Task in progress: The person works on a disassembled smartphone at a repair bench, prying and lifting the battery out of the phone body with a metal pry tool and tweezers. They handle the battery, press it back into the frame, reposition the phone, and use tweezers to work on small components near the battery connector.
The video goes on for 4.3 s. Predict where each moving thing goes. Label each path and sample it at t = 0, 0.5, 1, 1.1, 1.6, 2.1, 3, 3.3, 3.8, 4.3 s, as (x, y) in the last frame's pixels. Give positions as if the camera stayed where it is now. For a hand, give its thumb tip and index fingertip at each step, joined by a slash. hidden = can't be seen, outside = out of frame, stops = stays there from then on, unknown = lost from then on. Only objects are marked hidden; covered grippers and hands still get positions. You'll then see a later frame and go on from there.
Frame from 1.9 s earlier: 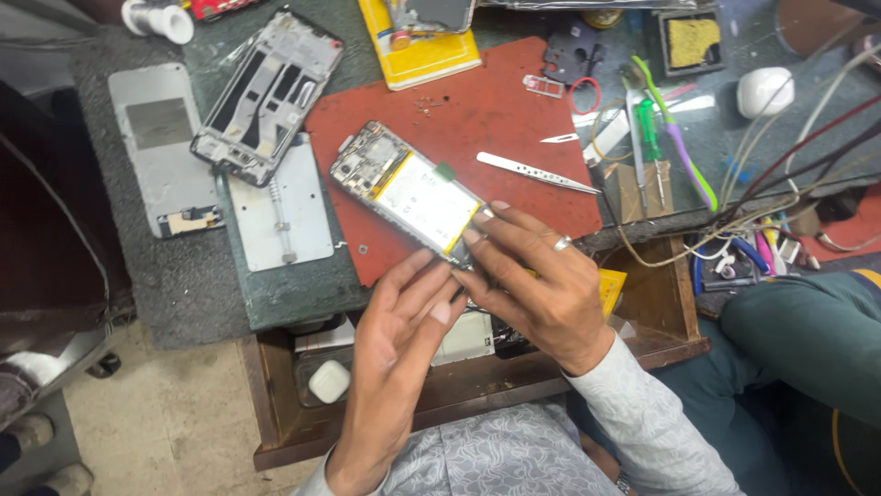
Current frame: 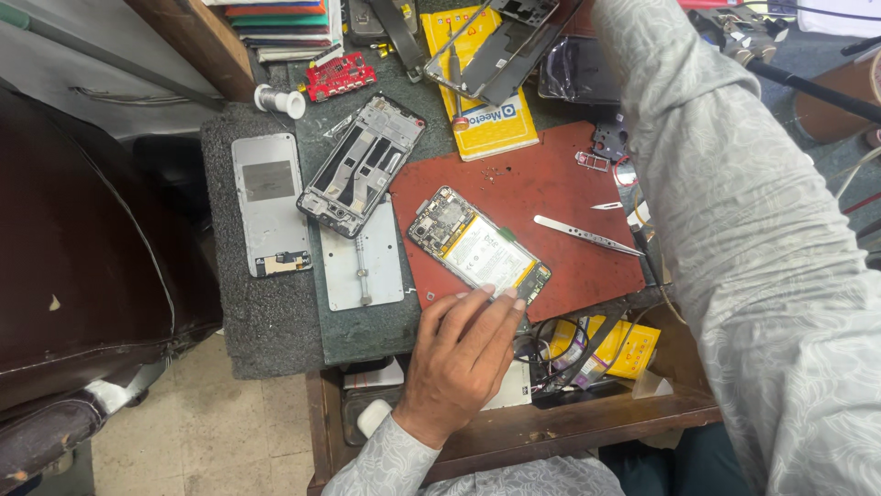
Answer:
small round metal speaker with yellow patch: hidden hidden hidden (606, 152) (583, 197) stops
left hand: (507, 341)/(515, 301) (507, 338)/(517, 302) (505, 340)/(517, 304) (505, 339)/(517, 304) (510, 329)/(519, 302) (516, 318)/(523, 294) (511, 322)/(520, 296) stops

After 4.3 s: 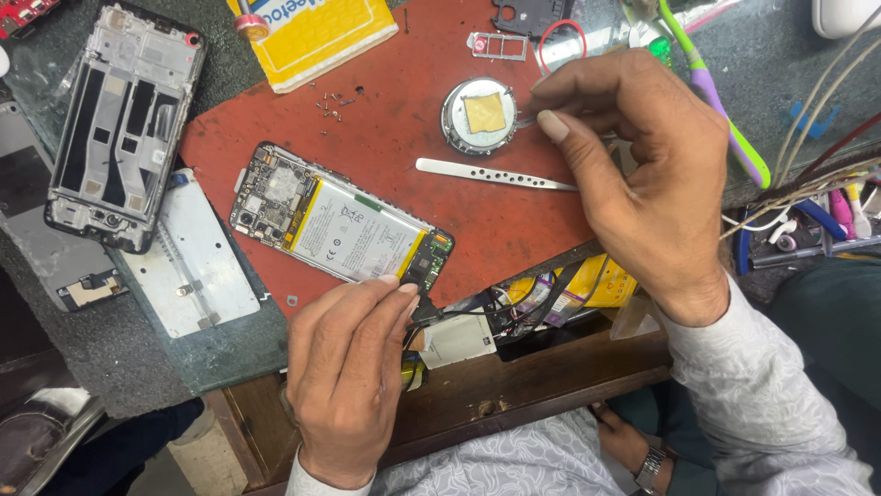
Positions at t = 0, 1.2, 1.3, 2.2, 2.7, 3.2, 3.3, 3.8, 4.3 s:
small round metal speaker with yellow patch: (480, 117) (480, 117) (486, 117) (520, 130) (525, 142) (525, 137) (528, 130) (524, 122) (531, 111)
right hand: (554, 118)/(554, 90) (464, 150)/(491, 44) (474, 150)/(496, 47) (531, 176)/(556, 53) (537, 176)/(560, 61) (538, 173)/(563, 62) (536, 174)/(568, 61) (527, 176)/(580, 68) (524, 154)/(596, 56)

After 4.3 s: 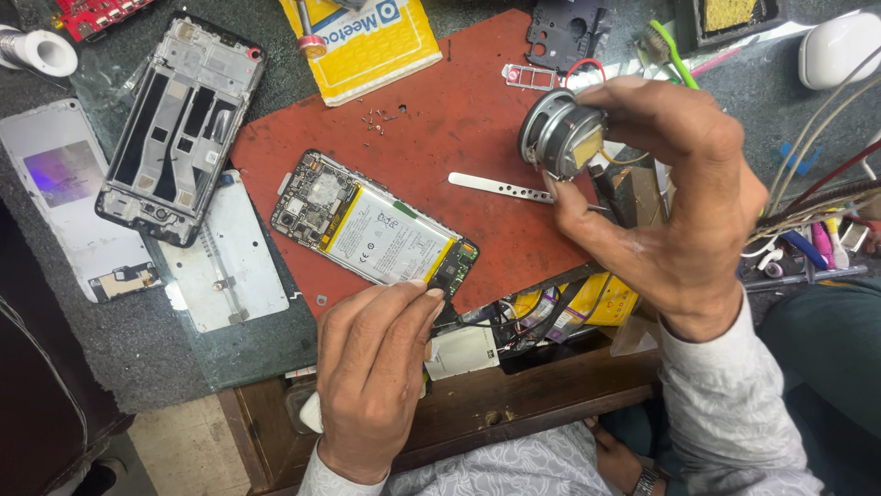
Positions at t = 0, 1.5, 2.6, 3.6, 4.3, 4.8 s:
small round metal speaker with yellow patch: (562, 135) (543, 120) (529, 125) (531, 124) (529, 122) (538, 121)
right hand: (554, 173)/(633, 91) (558, 165)/(574, 136) (568, 158)/(569, 145) (557, 176)/(565, 161) (548, 164)/(548, 163) (528, 251)/(507, 228)

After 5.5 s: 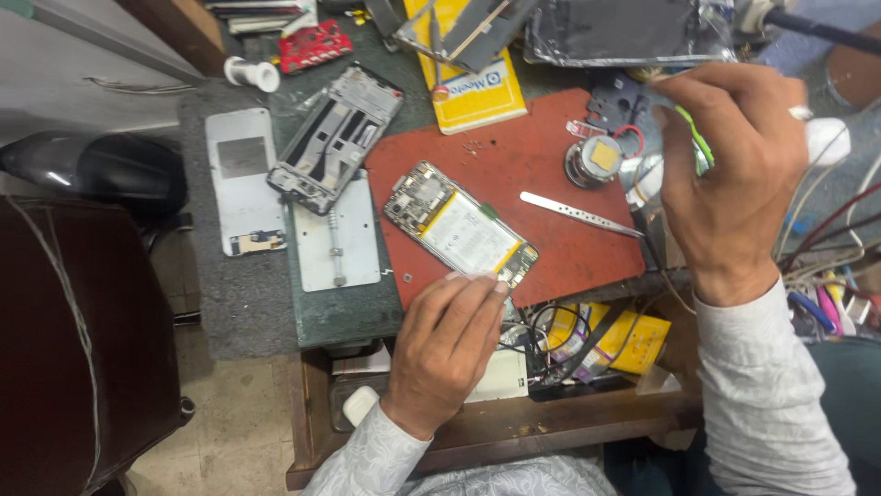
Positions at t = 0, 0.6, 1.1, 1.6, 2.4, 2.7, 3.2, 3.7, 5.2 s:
gray precision screwdriver with red cap: (436, 48) (430, 38) (474, 23) (637, 237) (635, 237) (636, 249) (583, 273) (583, 274) (520, 264)
right hand: (663, 118)/(653, 95) (462, 125)/(439, 106) outside (658, 232)/(675, 210) (608, 242)/(678, 212) (602, 254)/(676, 229) (556, 276)/(604, 259) (556, 280)/(603, 261) (523, 285)/(517, 247)

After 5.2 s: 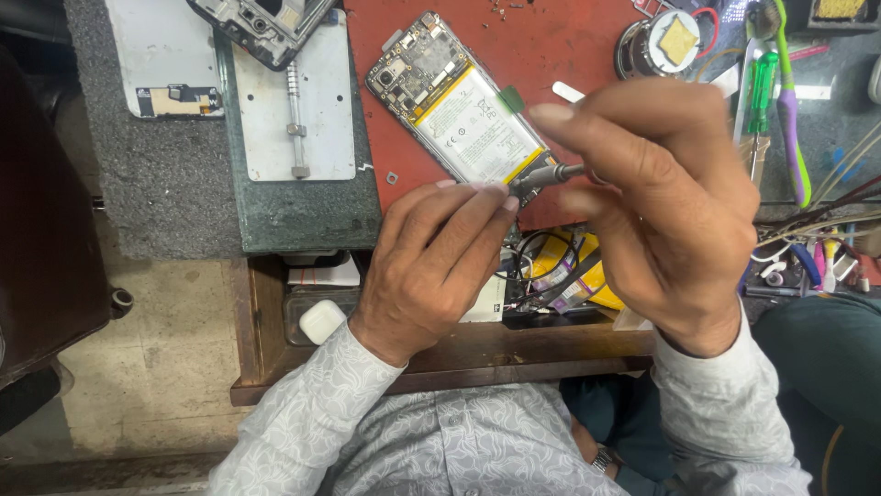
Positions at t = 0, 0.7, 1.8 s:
gray precision screwdriver with red cap: (553, 175) (547, 181) (679, 142)
left hand: (496, 238)/(506, 200) (496, 237)/(508, 198) (508, 262)/(542, 163)
right hand: (551, 204)/(563, 149) (563, 177)/(553, 139) (659, 181)/(639, 149)

